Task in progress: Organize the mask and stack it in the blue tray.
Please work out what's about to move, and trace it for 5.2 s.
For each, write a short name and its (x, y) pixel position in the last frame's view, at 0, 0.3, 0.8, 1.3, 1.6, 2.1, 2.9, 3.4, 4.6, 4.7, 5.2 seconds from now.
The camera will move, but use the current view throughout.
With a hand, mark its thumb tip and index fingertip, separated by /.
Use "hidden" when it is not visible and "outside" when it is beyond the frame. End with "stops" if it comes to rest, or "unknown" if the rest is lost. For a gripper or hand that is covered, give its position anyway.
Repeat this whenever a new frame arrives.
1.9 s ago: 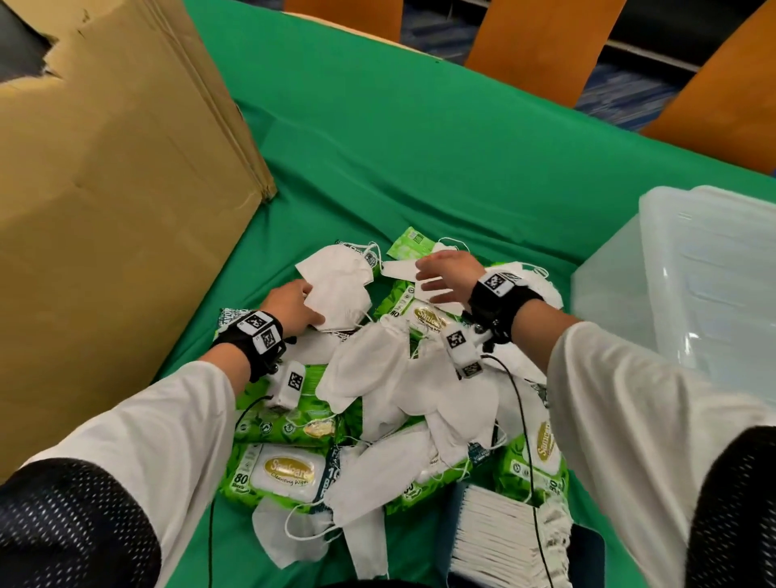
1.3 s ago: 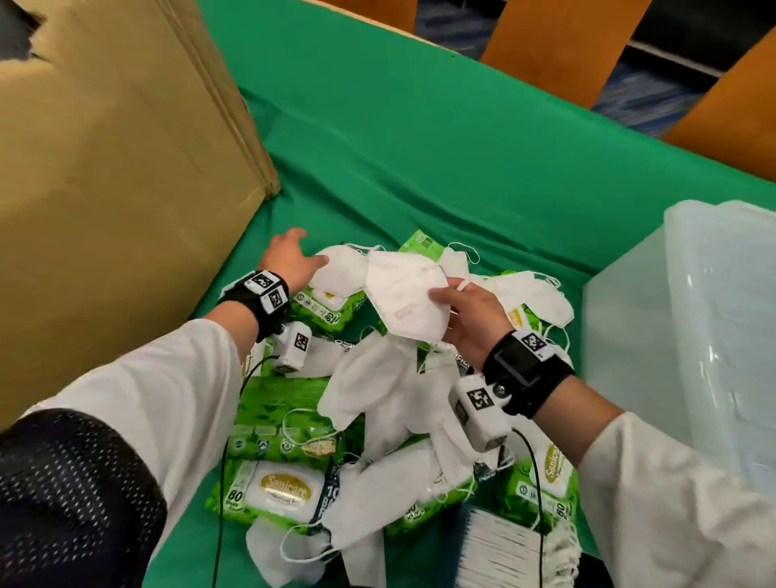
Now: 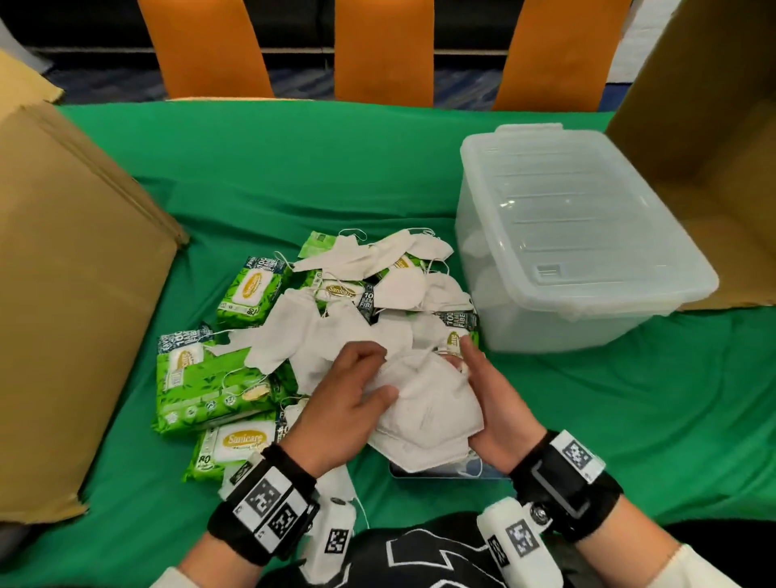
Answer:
bunch of white folded masks: (424, 406) (439, 427) (440, 429) (464, 419) (439, 390) (421, 381) (424, 383) (420, 393) (419, 372) (417, 394) (433, 434)
left hand: (394, 389)/(394, 365) (405, 416)/(407, 394) (409, 418)/(420, 394) (439, 422)/(438, 380) (418, 385)/(408, 365) (400, 368)/(392, 346) (392, 400)/(394, 392) (400, 382)/(401, 354) (403, 379)/(400, 353) (409, 381)/(413, 351) (401, 421)/(407, 406)
right hand: (454, 338)/(416, 351) (454, 395)/(449, 385) (493, 419)/(485, 402) (493, 348)/(478, 352) (485, 347)/(468, 335) (442, 393)/(441, 390) (445, 406)/(448, 400) (440, 410)/(458, 410) (440, 378)/(449, 383) (438, 391)/(443, 391) (493, 423)/(480, 397)

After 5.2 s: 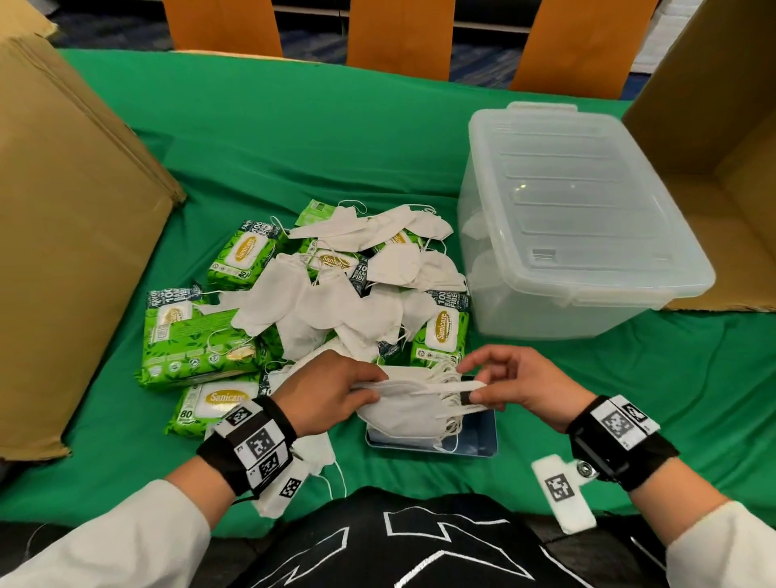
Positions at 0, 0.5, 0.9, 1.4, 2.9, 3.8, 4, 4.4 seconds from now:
bunch of white folded masks: (410, 406) (421, 428) (424, 434) stops
left hand: (379, 391)/(386, 377) (385, 420)/(393, 413) (395, 432)/(405, 418) (393, 433)/(390, 421) (410, 444)/(414, 429) (409, 435)/(413, 431) (412, 437)/(416, 432) (405, 433)/(407, 429)
right hand: (470, 399)/(460, 373) (462, 432)/(454, 409) (461, 426)/(459, 409) (447, 395)/(442, 403) (449, 437)/(446, 412) (441, 428)/(437, 419) (435, 435)/(436, 419) (443, 420)/(447, 419)

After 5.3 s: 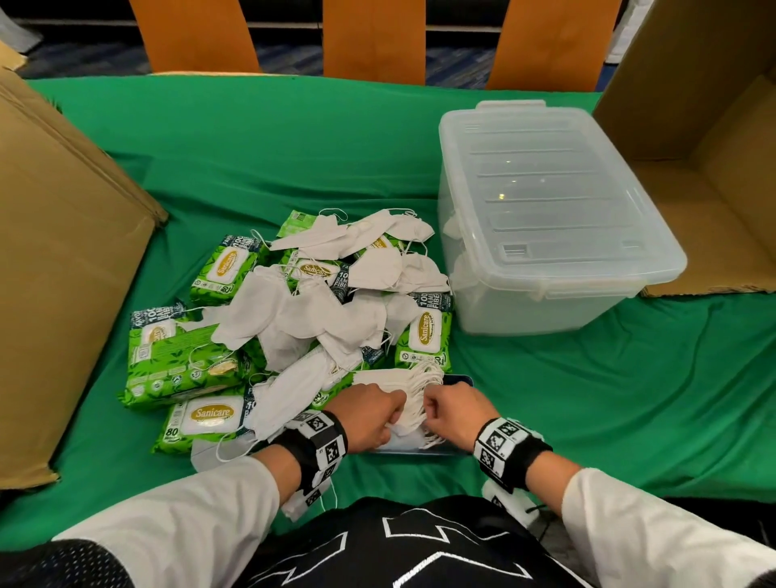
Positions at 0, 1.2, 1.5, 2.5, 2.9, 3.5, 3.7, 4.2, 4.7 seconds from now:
bunch of white folded masks: (378, 268) (373, 261) (379, 264) (279, 251) (336, 298) (370, 352) (370, 367) (387, 381) (371, 379)
left hand: (382, 427)/(392, 414) (355, 279)/(354, 250) (360, 287)/(367, 253) (261, 257)/(255, 249) (290, 319)/(288, 304) (354, 368)/(352, 348) (351, 372)/(343, 335) (366, 398)/(373, 341) (348, 376)/(355, 322)
right hand: (432, 420)/(436, 414) (392, 244)/(398, 240) (392, 230)/(401, 223) (379, 223)/(397, 201) (393, 301)/(392, 289) (399, 363)/(387, 356) (419, 365)/(406, 359) (413, 358)/(403, 350) (456, 338)/(467, 361)

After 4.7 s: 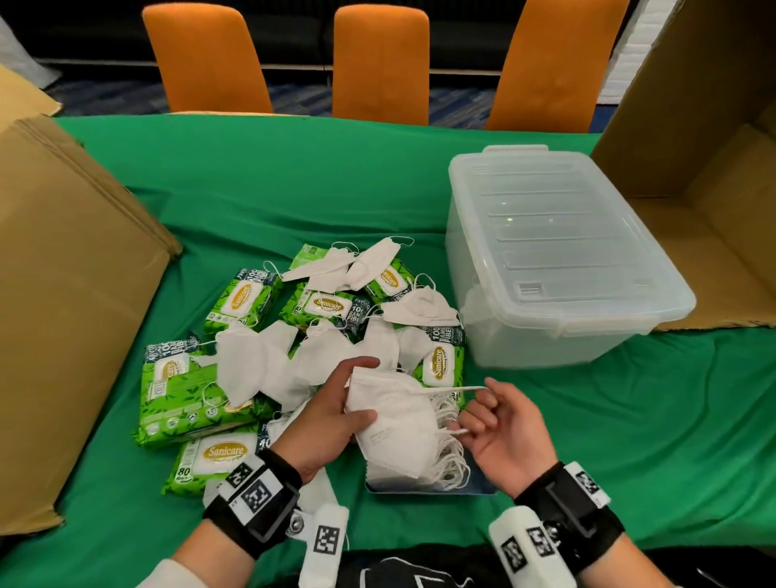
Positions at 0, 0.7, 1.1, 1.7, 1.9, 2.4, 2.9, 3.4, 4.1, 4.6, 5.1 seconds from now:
bunch of white folded masks: (395, 421) (406, 420) (407, 429) (406, 426) (408, 422) (399, 417) (414, 462) (420, 476) (429, 480) (424, 481) hidden
stack of white masks: (418, 470) (418, 470) (418, 470) (418, 470) (418, 470) (418, 470) (418, 470) (418, 470) (418, 470) (418, 470) (410, 447)
left hand: (371, 417)/(378, 362) (364, 406)/(398, 367) (373, 415)/(396, 379) (376, 408)/(399, 374) (379, 401)/(403, 374) (364, 404)/(373, 394) (378, 460)/(384, 460) (381, 474)/(392, 461) (380, 510)/(371, 502) (394, 480)/(379, 467) (382, 478)/(368, 446)
right hand: (479, 379)/(490, 402) (429, 408)/(432, 421) (439, 403)/(441, 418) (423, 432)/(419, 426) (424, 429)/(423, 421) (476, 401)/(493, 408) (467, 458)/(471, 462) (465, 471)/(466, 465) (469, 477)/(470, 471) (459, 440)/(462, 431) (424, 423)/(413, 437)

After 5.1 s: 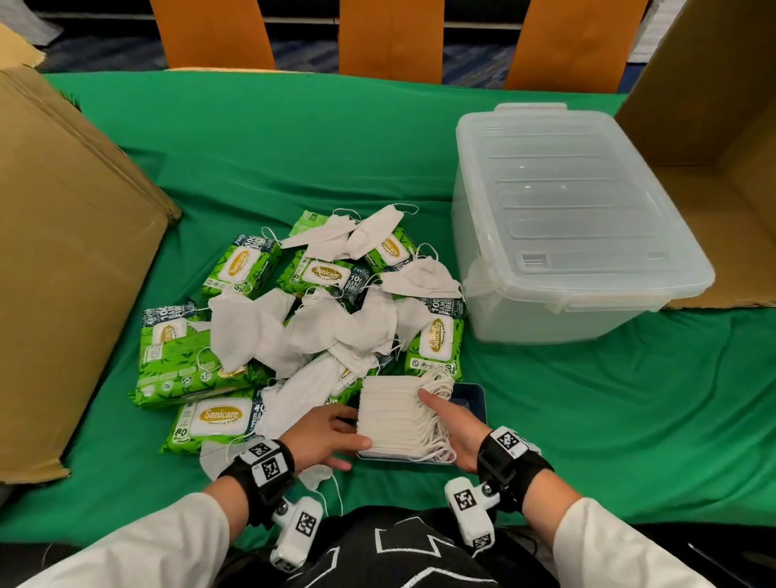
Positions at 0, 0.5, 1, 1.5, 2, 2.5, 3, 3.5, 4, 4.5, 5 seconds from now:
stack of white masks: (404, 417) (421, 414) (430, 411) (430, 413) (427, 411) (433, 414) (427, 418) stops
white folded mask: (421, 280) (421, 280) (421, 280) (421, 280) (421, 280) (421, 280) (421, 280) (412, 275) (414, 281) (403, 279) (395, 280)
long white masks: (301, 394) (301, 394) (301, 394) (301, 394) (301, 394) (301, 394) (345, 365) (331, 375) (297, 317) (277, 317) (241, 287)
left hand: (372, 446)/(360, 415) (389, 428)/(379, 410) (403, 412)/(387, 395) (392, 416)/(384, 400) (398, 422)/(386, 397) (421, 435)/(407, 361) (353, 383)/(350, 371) (329, 411)/(317, 356) (289, 303)/(280, 268) (264, 322)/(254, 299) (241, 280)/(228, 277)
right hand: (418, 394)/(407, 407) (439, 387)/(425, 399) (445, 370)/(433, 385) (447, 383)/(439, 398) (453, 370)/(431, 382) (464, 373)/(447, 387) (473, 348)/(466, 342) (410, 294)/(424, 280) (428, 281)/(434, 258) (417, 272)/(425, 258) (413, 264)/(417, 254)

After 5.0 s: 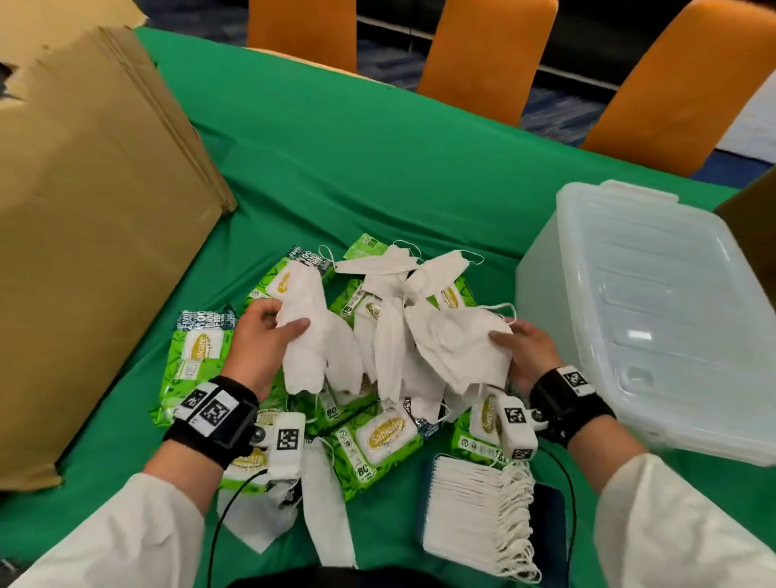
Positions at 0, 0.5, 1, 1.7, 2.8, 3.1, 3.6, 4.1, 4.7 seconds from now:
white folded mask: (461, 346) (477, 381) (425, 429) (360, 421) (331, 337) (319, 345) (365, 387) (348, 417) (348, 343)
long white masks: (306, 327) (282, 382) (198, 303) (327, 352) hidden hidden hidden hidden hidden
left hand: (309, 320)/(293, 311) (296, 370)/(288, 341) (183, 290)/(179, 276) (352, 422)/(346, 391) (320, 344)/(324, 331) (308, 343)/(318, 329) (353, 387)/(359, 377) (343, 411)/(344, 400) (344, 332)/(344, 320)
right hand: (488, 336)/(495, 327) (494, 360)/(498, 357) (435, 401)/(444, 400) (383, 413)/(389, 402) (375, 370)/(381, 349) (359, 403)/(357, 391) (408, 378)/(439, 354) (449, 346)/(453, 341) (406, 361)/(406, 375)

